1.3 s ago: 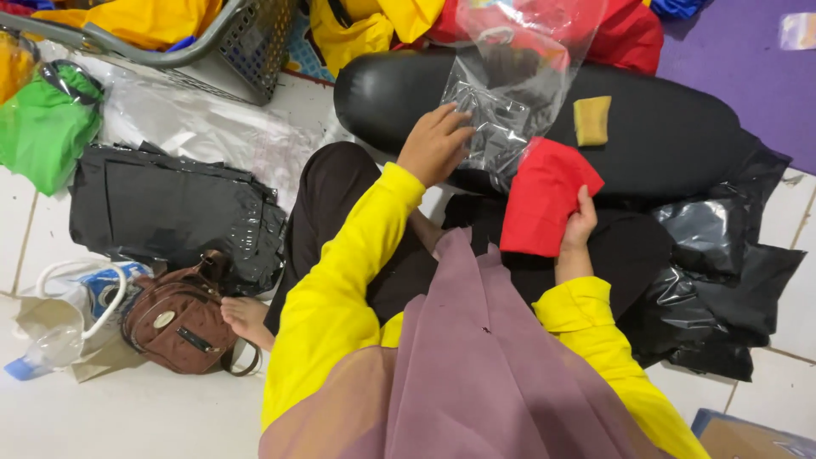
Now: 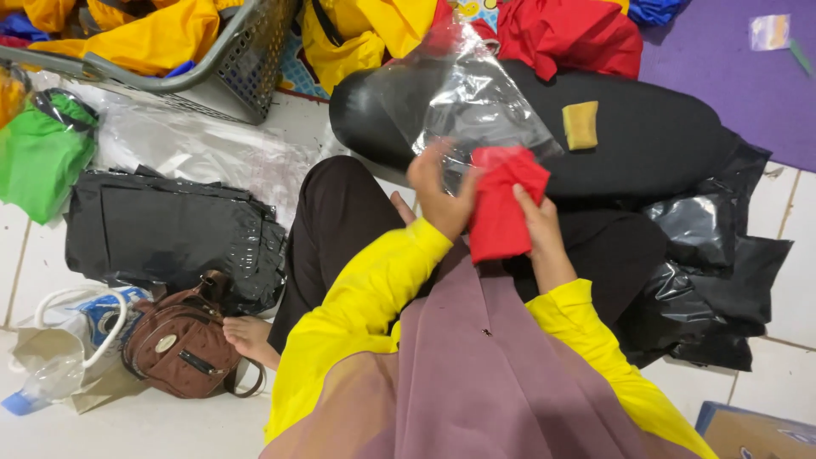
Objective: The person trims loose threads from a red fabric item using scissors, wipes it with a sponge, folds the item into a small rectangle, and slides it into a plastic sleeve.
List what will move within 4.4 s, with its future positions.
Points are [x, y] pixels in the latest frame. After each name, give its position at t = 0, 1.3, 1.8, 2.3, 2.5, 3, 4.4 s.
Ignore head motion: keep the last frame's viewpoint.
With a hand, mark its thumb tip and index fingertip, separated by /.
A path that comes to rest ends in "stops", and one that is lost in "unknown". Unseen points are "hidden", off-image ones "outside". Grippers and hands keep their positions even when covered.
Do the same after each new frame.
folded red fabric item: [505, 201] [490, 150] [483, 139] [484, 109] [475, 92] [473, 100] [491, 113]
clear plastic sleeve: [469, 108] [478, 114] [481, 116] [481, 107] [475, 108] [483, 133] [496, 93]
left hand: [484, 169]/[452, 145] [480, 171]/[473, 174] [477, 168]/[466, 174] [472, 175]/[469, 195] [474, 194]/[473, 215] [415, 165]/[407, 145] [439, 55]/[444, 24]
right hand: [519, 189]/[521, 190] [485, 190]/[486, 172] [500, 213]/[472, 190] [487, 185]/[475, 162] [469, 171]/[455, 135] [497, 248]/[474, 233] [571, 68]/[571, 65]

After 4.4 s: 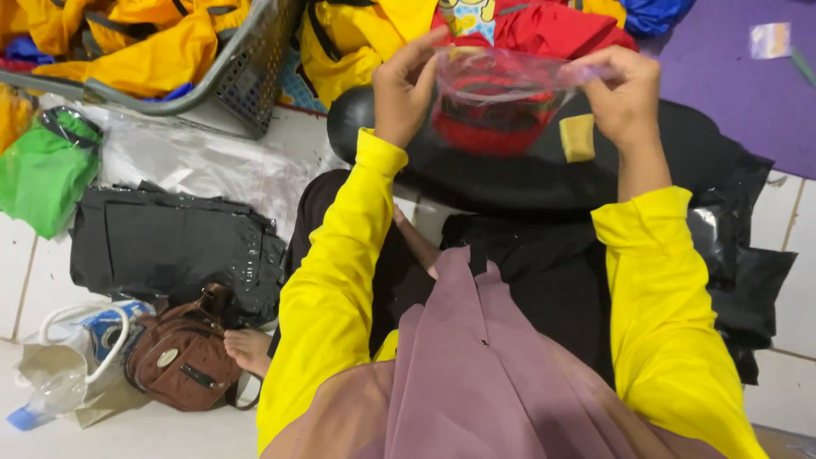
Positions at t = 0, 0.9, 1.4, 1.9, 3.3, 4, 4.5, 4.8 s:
folded red fabric item: [492, 119] [486, 138] [485, 144] [488, 142] [486, 132] [504, 134] [491, 138] [495, 136]
clear plastic sleeve: [497, 99] [486, 138] [484, 126] [491, 125] [485, 113] [498, 119] [490, 121] [499, 117]
left hand: [438, 62]/[443, 32] [440, 166]/[445, 159] [442, 139]/[435, 117] [461, 134]/[444, 105] [495, 148]/[499, 118] [485, 129]/[479, 100] [461, 124]/[433, 70] [462, 121]/[454, 77]
right hand: [574, 73]/[574, 71] [524, 185]/[515, 179] [523, 135]/[522, 148] [520, 140]/[520, 149] [475, 149]/[487, 108] [503, 146]/[544, 105] [503, 142]/[539, 104] [529, 134]/[552, 89]

